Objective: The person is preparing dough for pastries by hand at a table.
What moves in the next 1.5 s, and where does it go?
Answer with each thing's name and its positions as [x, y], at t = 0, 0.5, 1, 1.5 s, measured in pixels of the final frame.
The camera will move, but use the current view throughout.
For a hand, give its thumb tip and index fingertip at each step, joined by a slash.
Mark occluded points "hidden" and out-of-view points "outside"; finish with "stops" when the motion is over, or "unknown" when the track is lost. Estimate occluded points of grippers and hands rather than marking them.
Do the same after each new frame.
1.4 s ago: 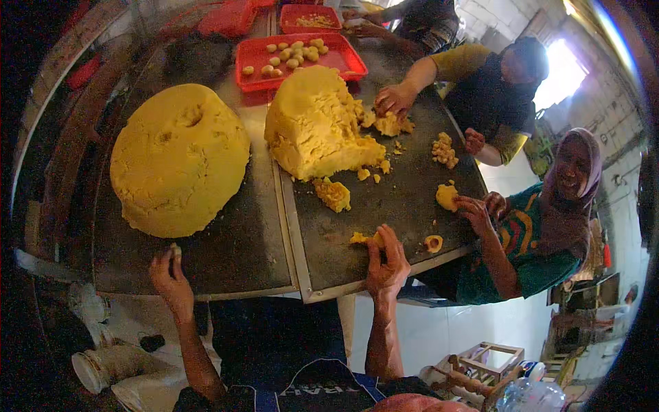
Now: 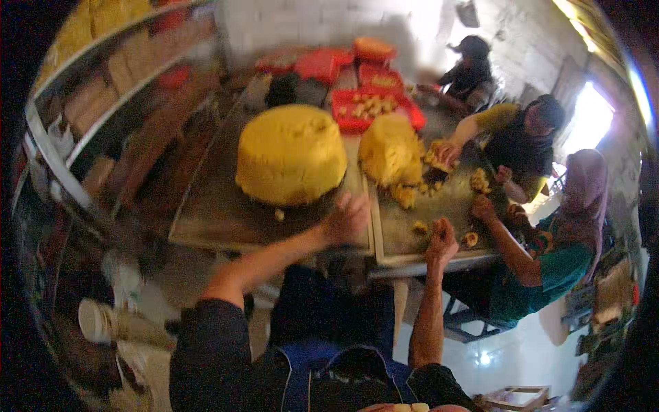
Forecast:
left hand: [356, 215]/[358, 212] [361, 209]/[361, 200] [355, 200]/[350, 192] [335, 223]/[332, 219]
right hand: [436, 222]/[440, 218] [439, 219]/[443, 215] [443, 219]/[452, 213] [409, 229]/[419, 222]

